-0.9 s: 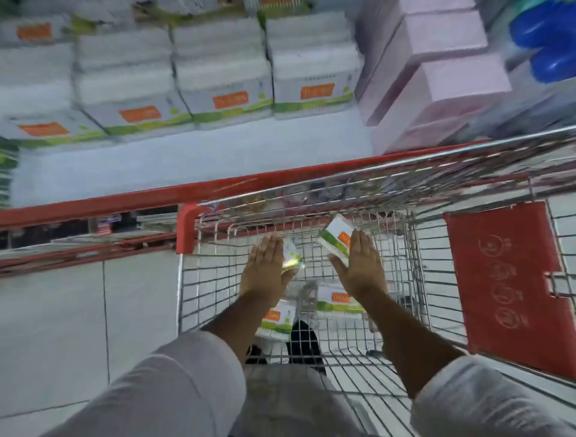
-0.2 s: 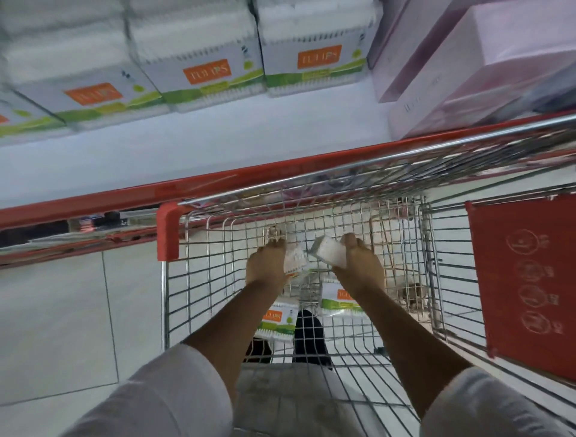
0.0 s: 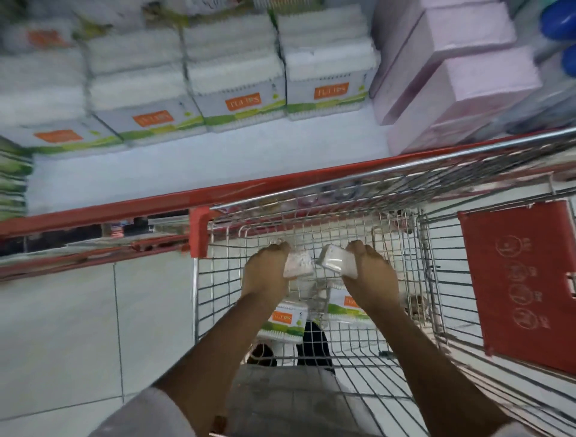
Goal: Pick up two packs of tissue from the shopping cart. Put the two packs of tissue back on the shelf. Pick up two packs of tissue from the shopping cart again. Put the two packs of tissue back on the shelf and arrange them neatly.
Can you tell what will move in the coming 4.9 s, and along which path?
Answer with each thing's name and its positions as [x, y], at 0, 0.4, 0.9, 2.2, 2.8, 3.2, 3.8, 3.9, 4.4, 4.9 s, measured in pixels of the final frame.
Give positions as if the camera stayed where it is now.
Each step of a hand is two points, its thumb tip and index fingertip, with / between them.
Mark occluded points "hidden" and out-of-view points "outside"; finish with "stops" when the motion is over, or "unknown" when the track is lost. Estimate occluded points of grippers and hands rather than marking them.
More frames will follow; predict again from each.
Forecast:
white tissue pack with orange and green label: [296, 265] [164, 225] [74, 174] [58, 179] [58, 179] [58, 179] [58, 179] [58, 179] [57, 176] [64, 156]
white tissue pack with orange and green label: [338, 261] [262, 210] [128, 162] [147, 160] [147, 160] [147, 160] [147, 160] [147, 160] [147, 158] [150, 137]
white tissue pack with orange and green label: [284, 320] [284, 320] [284, 320] [289, 329] [275, 286] [268, 169] [270, 136] [259, 138] [249, 141] [249, 141]
white tissue pack with orange and green label: [348, 304] [348, 304] [348, 304] [340, 316] [348, 267] [336, 150] [325, 121] [348, 119] [341, 119] [341, 119]
left hand: [285, 275]/[287, 250] [133, 269]/[131, 219] [44, 194]/[31, 135] [274, 333]/[278, 303] [243, 310]/[259, 274] [211, 196]/[231, 154] [260, 155]/[251, 84] [262, 150]/[221, 92] outside/[51, 185] [32, 137]/[70, 168]
right hand: [349, 268]/[349, 251] [276, 244]/[261, 194] [149, 163]/[114, 117] [348, 323]/[344, 290] [350, 299]/[345, 257] [369, 180]/[330, 111] [333, 121]/[318, 59] [288, 125]/[317, 58] [84, 149]/[141, 167] [104, 130]/[147, 145]

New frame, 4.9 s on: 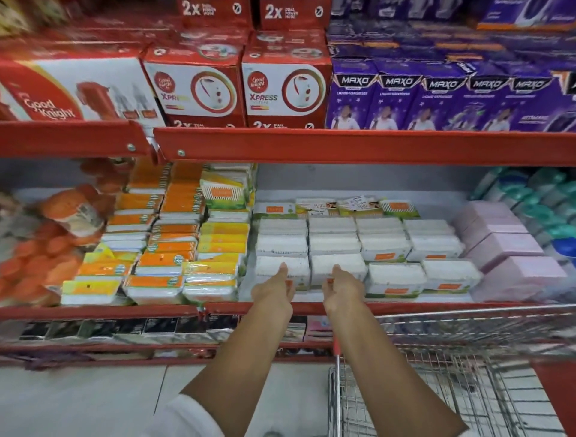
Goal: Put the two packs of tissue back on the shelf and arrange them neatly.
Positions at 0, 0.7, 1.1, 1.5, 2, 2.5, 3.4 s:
white tissue pack with orange and green label: [395, 280] [395, 280] [394, 273] [395, 267] stops
left hand: [289, 261]/[285, 279] [382, 274]/[392, 301] [393, 258]/[387, 275] [401, 263]/[381, 267] [294, 279]/[292, 219] [292, 276]/[292, 215] [358, 283]/[352, 218]
right hand: [336, 264]/[338, 273] [424, 283]/[423, 285] [440, 265]/[442, 266] [424, 257]/[458, 248] [338, 281]/[327, 214] [337, 277]/[323, 216] [398, 276]/[378, 221]

